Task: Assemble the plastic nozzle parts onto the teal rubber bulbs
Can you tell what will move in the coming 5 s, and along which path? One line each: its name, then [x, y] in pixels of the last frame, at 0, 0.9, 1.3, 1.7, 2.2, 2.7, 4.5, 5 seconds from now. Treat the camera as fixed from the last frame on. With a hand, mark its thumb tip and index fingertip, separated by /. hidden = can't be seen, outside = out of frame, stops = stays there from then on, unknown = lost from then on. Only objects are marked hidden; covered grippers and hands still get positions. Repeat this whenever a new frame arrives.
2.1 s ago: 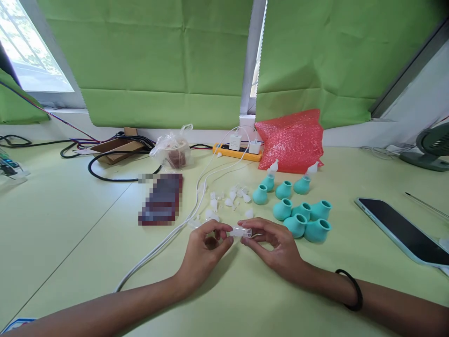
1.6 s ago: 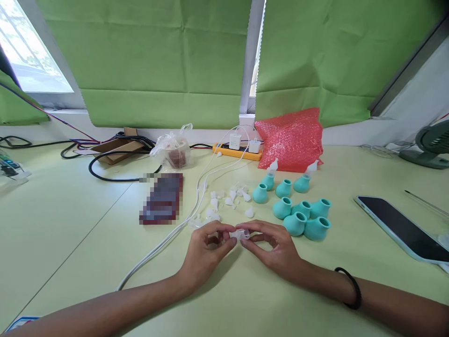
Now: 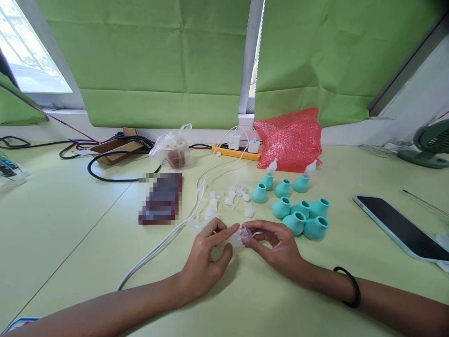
teal rubber bulb: [294, 223] [294, 223] [294, 223] [294, 223] [294, 223] [294, 223] hidden [259, 254]
clear plastic connector tube: [239, 238] [240, 238] [240, 237] [235, 235] [235, 237] [235, 237] [229, 241] [232, 245]
left hand: [229, 244]/[248, 226] [229, 244]/[248, 229] [232, 244]/[244, 230] [242, 244]/[242, 228] [243, 245]/[243, 234] [243, 246]/[243, 231] [242, 244]/[229, 240] [240, 248]/[233, 246]

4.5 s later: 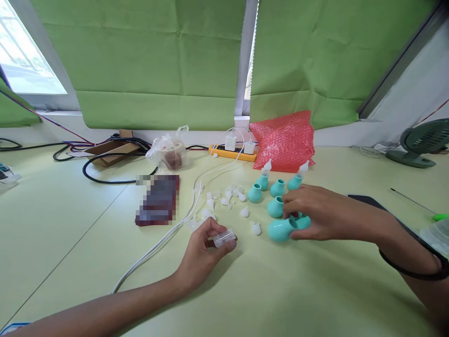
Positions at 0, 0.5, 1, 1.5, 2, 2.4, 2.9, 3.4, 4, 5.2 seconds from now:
teal rubber bulb: hidden [253, 251] [259, 228] [257, 232] [256, 232] [258, 233] [255, 240] [254, 242] [255, 251] [217, 249]
clear plastic connector tube: [224, 239] [227, 242] [234, 235] [234, 234] [235, 233] [238, 236] [234, 242] [234, 246] [231, 239] [231, 241]
white pointed nozzle tip: [256, 228] [256, 228] [256, 228] [256, 228] [256, 228] [256, 228] [256, 228] [256, 228] [256, 228] [241, 231]
left hand: [237, 241]/[224, 238] [235, 245]/[228, 244] [233, 242]/[228, 237] [235, 238]/[231, 227] [236, 235]/[235, 225] [243, 237]/[247, 238] [241, 248]/[239, 244] [237, 255]/[244, 241] [242, 249]/[240, 240] [240, 248]/[236, 247]

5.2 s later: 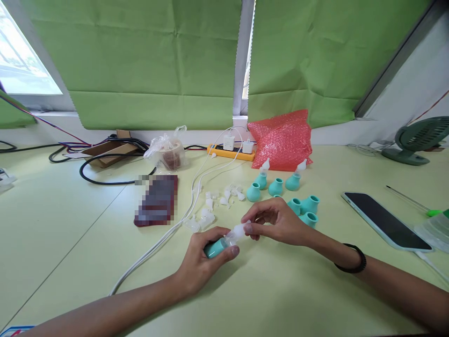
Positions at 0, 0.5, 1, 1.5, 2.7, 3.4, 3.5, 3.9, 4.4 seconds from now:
teal rubber bulb: [216, 248] [217, 249] [218, 249] [217, 246] [220, 252] [218, 254] stops
left hand: [238, 247]/[235, 246] [241, 251]/[241, 237] [238, 248]/[242, 237] [239, 246]/[243, 240] [242, 254]/[245, 246] [239, 238]/[239, 255] [237, 238]/[235, 257] [237, 239]/[229, 265] [237, 242]/[239, 254]
right hand: [246, 234]/[244, 227] [245, 242]/[245, 232] [245, 240]/[242, 233] [244, 236]/[237, 225] [248, 245]/[243, 238] [244, 231]/[247, 235] [244, 234]/[241, 233] [245, 237]/[241, 239] [244, 236]/[240, 234]

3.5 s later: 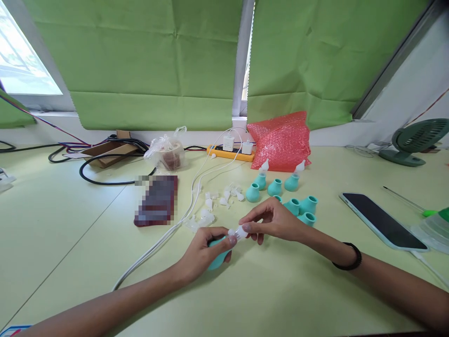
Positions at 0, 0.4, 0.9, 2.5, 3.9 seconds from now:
teal rubber bulb: [217, 255] [218, 256] [217, 254] [301, 192] [301, 191]
clear plastic connector tube: [233, 236] [233, 239] [233, 237] [307, 180] [307, 180]
clear plastic connector tube: hidden hidden [208, 220] [208, 220] [219, 228]
white pointed nozzle tip: [241, 232] [241, 235] [241, 233] [313, 174] [313, 174]
left hand: [237, 237]/[235, 256] [237, 238]/[229, 264] [237, 241]/[239, 252] [235, 247]/[242, 250] [222, 228]/[227, 219]
right hand: [244, 233]/[241, 232] [244, 236]/[240, 238] [243, 235]/[240, 233] [307, 165]/[319, 170] [237, 218]/[228, 211]

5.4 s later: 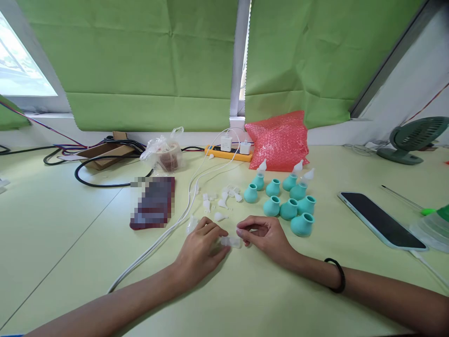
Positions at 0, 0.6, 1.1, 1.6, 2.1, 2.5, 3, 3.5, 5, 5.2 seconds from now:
clear plastic connector tube: [231, 242] [229, 242] [228, 240] [230, 237] [231, 238] [231, 239] [232, 240] [232, 239] [235, 244] [241, 237]
left hand: [226, 245]/[229, 239] [228, 246]/[228, 239] [227, 246]/[230, 236] [229, 244]/[232, 232] [227, 245]/[230, 233] [228, 246]/[232, 235] [227, 247]/[231, 234] [227, 246]/[229, 234] [225, 247]/[235, 251] [224, 247]/[236, 239]
right hand: [237, 234]/[236, 231] [236, 240]/[231, 238] [237, 242]/[231, 240] [235, 245]/[231, 229] [235, 246]/[232, 231] [235, 247]/[232, 234] [234, 248]/[232, 235] [234, 248]/[232, 234] [234, 252]/[229, 244] [239, 242]/[235, 233]

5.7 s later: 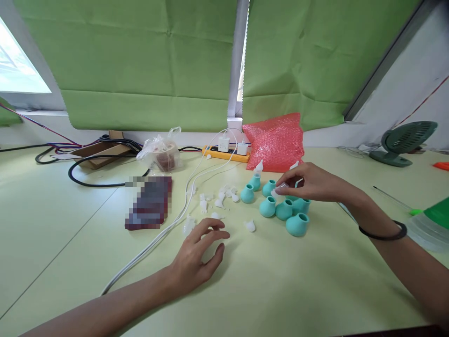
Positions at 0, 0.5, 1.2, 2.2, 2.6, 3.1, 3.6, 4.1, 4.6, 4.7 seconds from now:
teal rubber bulb: [267, 207] [267, 207] [267, 207] [267, 207] [269, 207] [219, 252] [214, 244] [213, 246] stops
clear plastic connector tube: [277, 192] [272, 196] [274, 193] [275, 194] [274, 194] [238, 240] [233, 234] [232, 236] [232, 240] [232, 241]
white pointed nozzle tip: [250, 226] [250, 226] [250, 226] [250, 226] [250, 226] [250, 226] [250, 226] [245, 231] [244, 235] [244, 237]
left hand: [219, 244]/[231, 240] [219, 246]/[231, 243] [221, 247]/[234, 245] [221, 248]/[234, 245] [222, 248]/[235, 242] [230, 259]/[232, 231] [226, 246]/[227, 234] [226, 245]/[227, 237] [226, 248]/[226, 241] [226, 249]/[226, 242]
right hand: [279, 194]/[283, 195] [269, 195]/[289, 201] [268, 191]/[289, 194] [268, 198]/[271, 201] [266, 199]/[280, 202] [234, 245]/[229, 239] [260, 225]/[252, 222] [252, 237]/[244, 232] [245, 243]/[242, 239] [246, 244]/[241, 240]

